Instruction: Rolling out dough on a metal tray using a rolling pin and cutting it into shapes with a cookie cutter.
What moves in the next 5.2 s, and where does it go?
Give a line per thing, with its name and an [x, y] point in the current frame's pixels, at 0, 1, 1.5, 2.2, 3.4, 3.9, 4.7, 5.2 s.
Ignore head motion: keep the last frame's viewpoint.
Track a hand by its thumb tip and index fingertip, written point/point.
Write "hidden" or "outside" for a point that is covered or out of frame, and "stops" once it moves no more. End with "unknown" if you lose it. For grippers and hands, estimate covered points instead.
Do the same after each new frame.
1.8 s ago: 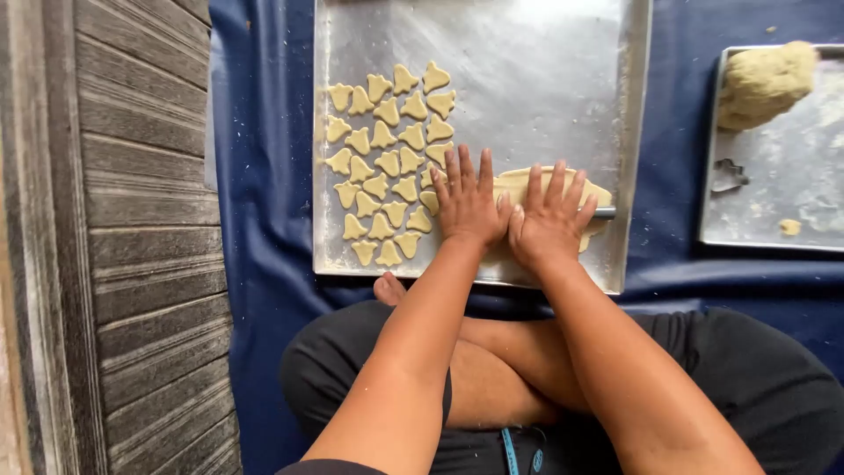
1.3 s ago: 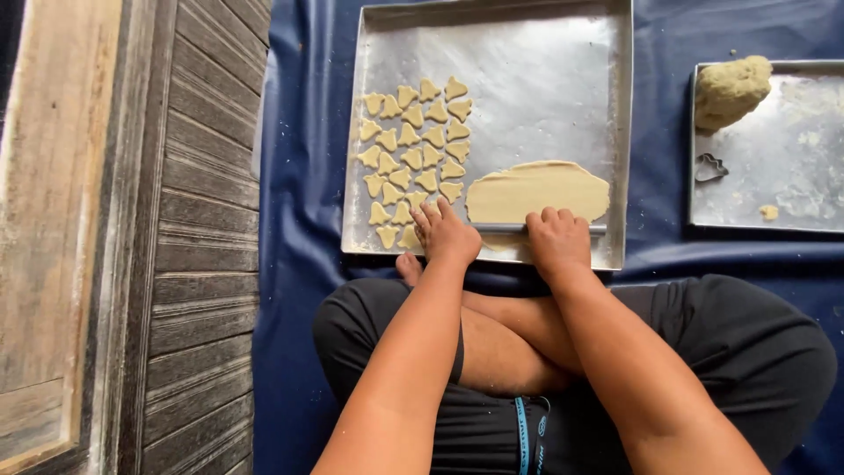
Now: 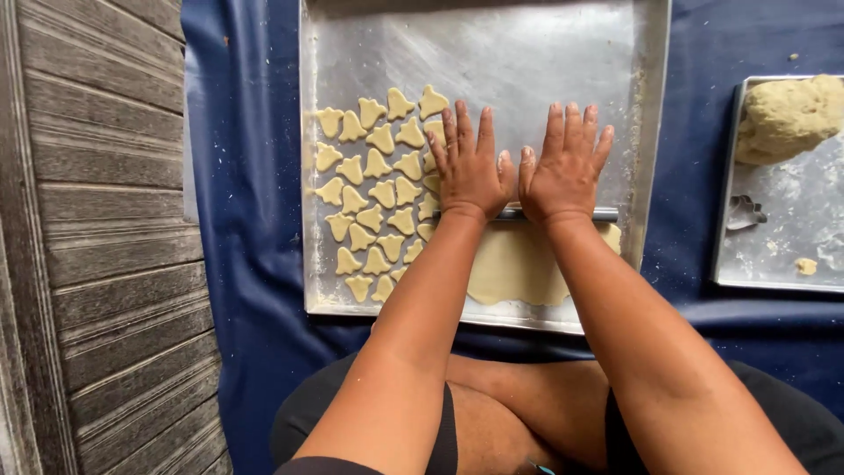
gray rolling pin: [524, 214] [530, 293] [538, 295] [530, 215] [537, 287] [541, 277] [563, 214] [542, 257]
left hand: [505, 156]/[485, 108] [521, 335]/[490, 286] [521, 311]/[499, 265] [513, 156]/[496, 118] [486, 281]/[483, 275] [526, 280]/[510, 231] [582, 203]/[601, 155] [517, 244]/[489, 194]
right hand: [526, 151]/[557, 105] [527, 313]/[555, 274] [533, 295]/[568, 257] [530, 143]/[556, 109] [562, 287]/[566, 289] [530, 296]/[583, 273] [576, 215]/[591, 192] [526, 292]/[545, 245]

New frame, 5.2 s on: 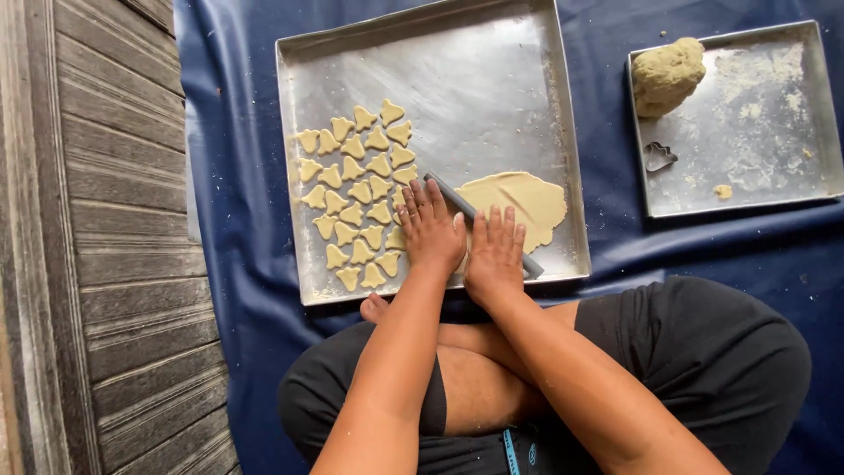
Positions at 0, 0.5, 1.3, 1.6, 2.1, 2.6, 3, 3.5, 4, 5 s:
gray rolling pin: [483, 226] [495, 201] [501, 197] [503, 187] [525, 182] [547, 168] [549, 163] [488, 200] [466, 203] [476, 209]
left hand: [461, 220]/[431, 184] [533, 219]/[496, 190] [534, 195]/[508, 148] [547, 177]/[528, 134] [511, 201]/[488, 164] [573, 186]/[552, 145] [591, 186]/[567, 147] [447, 297]/[436, 261] [452, 280]/[452, 281] [462, 234]/[449, 192]
right hand: [476, 256]/[482, 214] [500, 299]/[520, 236] [501, 345]/[515, 276] [495, 339]/[505, 270] [501, 336]/[518, 265] [499, 331]/[516, 260] [509, 317]/[529, 249] [485, 219]/[502, 192] [466, 217]/[474, 199] [460, 204]/[494, 164]

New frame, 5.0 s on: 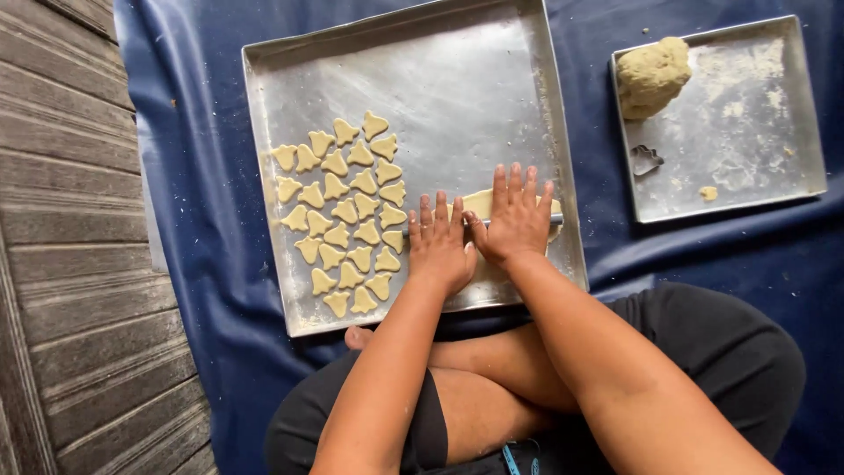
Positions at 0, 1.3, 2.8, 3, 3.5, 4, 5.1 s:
gray rolling pin: [485, 220] [500, 267] [483, 213] [480, 226] [493, 301] [491, 273] [466, 194]
left hand: [471, 248]/[455, 203] [376, 287]/[352, 253] [366, 273]/[336, 233] [376, 270]/[346, 232] [386, 272]/[356, 233] [381, 277]/[352, 238] [377, 283]/[355, 235]
right hand: [468, 216]/[502, 171] [484, 278]/[479, 269] [446, 222]/[446, 203] [458, 234]/[451, 227] [464, 283]/[476, 247] [494, 291]/[488, 239] [412, 159]/[438, 119]

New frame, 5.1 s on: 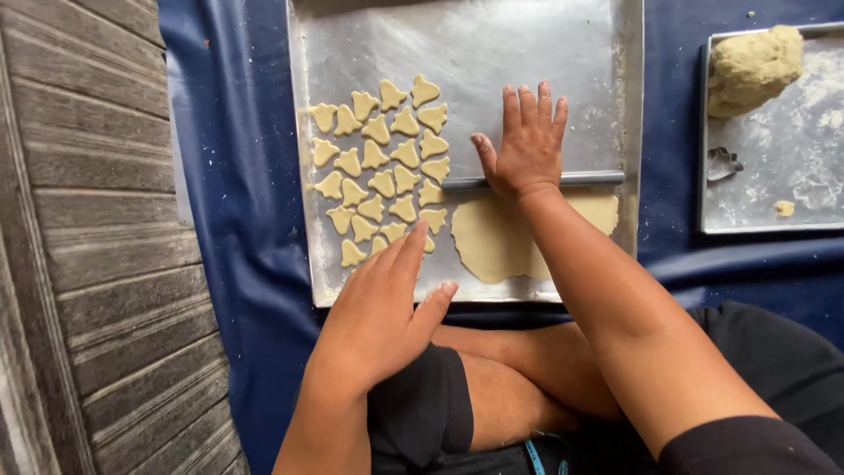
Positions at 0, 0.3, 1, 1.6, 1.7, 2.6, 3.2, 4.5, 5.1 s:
gray rolling pin: [531, 181] [532, 233] [543, 261] [528, 203] [535, 216] [539, 231] [534, 190] [524, 162] [539, 224]
left hand: [447, 289]/[421, 226] [455, 328]/[421, 257] [451, 325]/[422, 248] [427, 271]/[397, 213] [430, 272]/[399, 210] [455, 329]/[420, 255] [453, 288]/[427, 221] [438, 277]/[415, 211] [462, 301]/[432, 235]
right hand: [476, 133]/[512, 88] [482, 230]/[493, 192] [455, 262]/[473, 214] [432, 170]/[453, 122] [430, 204]/[449, 154] [488, 220]/[531, 175] [489, 165]/[524, 126] [471, 120]/[515, 71] [484, 237]/[520, 192]

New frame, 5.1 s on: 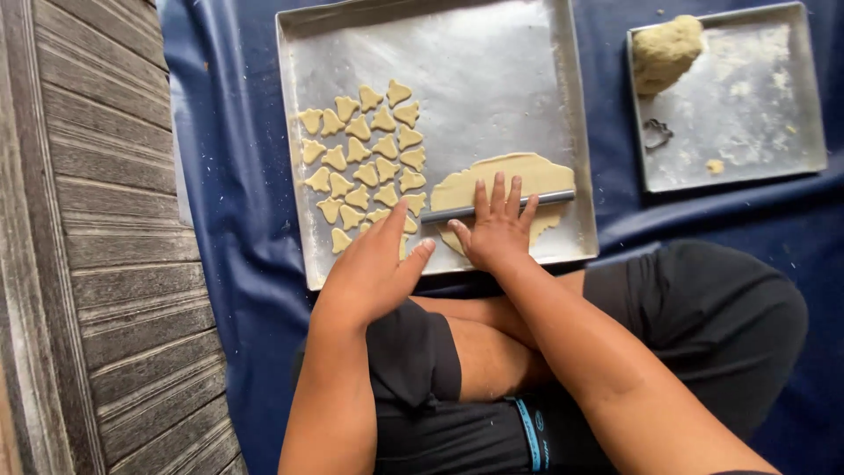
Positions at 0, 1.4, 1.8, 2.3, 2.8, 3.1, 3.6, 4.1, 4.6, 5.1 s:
gray rolling pin: [498, 206] [721, 102] [691, 111] stops
left hand: [427, 245]/[401, 202] [511, 234]/[508, 188] [532, 222]/[522, 173] [505, 210]/[488, 180] [493, 232]/[446, 209] [494, 231]/[466, 199] [480, 194]/[458, 153] [482, 200]/[463, 158] [489, 209]/[455, 177] [435, 241]/[415, 225]
right hand: [453, 224]/[482, 185] [710, 110]/[722, 108] [683, 105]/[700, 94] [497, 200]/[498, 163] [516, 223]/[527, 171] [485, 217]/[494, 173] [475, 175]/[487, 128] [476, 177]/[493, 134] [482, 182]/[510, 142] [486, 200]/[501, 156]

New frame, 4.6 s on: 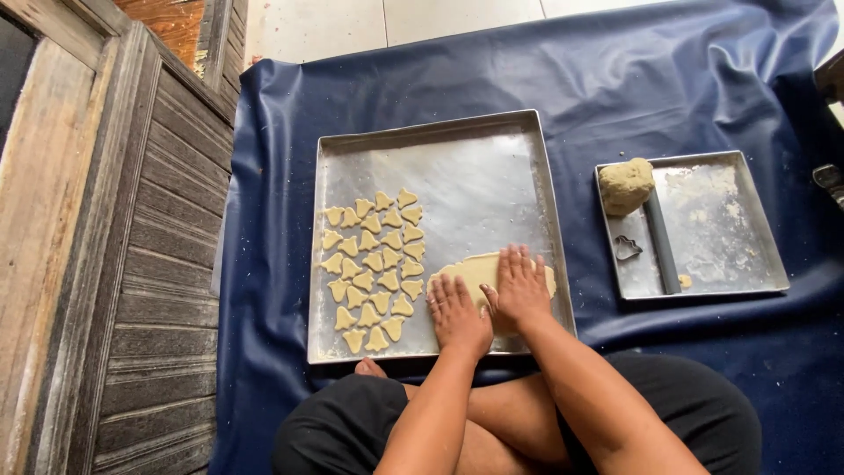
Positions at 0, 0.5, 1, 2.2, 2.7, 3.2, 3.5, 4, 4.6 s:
gray rolling pin: [661, 239] [661, 239] [661, 239] [661, 239] [661, 239] [661, 239] [659, 231] [510, 268] [500, 290]
metal cookie cutter: [628, 248] [628, 248] [628, 248] [628, 248] [628, 248] [628, 248] [647, 238] [624, 223] [624, 223]
left hand: [486, 310]/[456, 280] [435, 336]/[418, 321] [415, 302]/[392, 277] [407, 285]/[380, 264] [410, 274]/[385, 253] [415, 275]/[385, 244] [415, 282]/[385, 253] stops
right hand: [481, 286]/[506, 253] [484, 302]/[498, 264] [507, 278]/[517, 282] [455, 336]/[447, 296] [427, 312]/[435, 267] [656, 208]/[669, 199] [659, 247]/[667, 243] [540, 277]/[523, 265] [434, 346]/[438, 302]

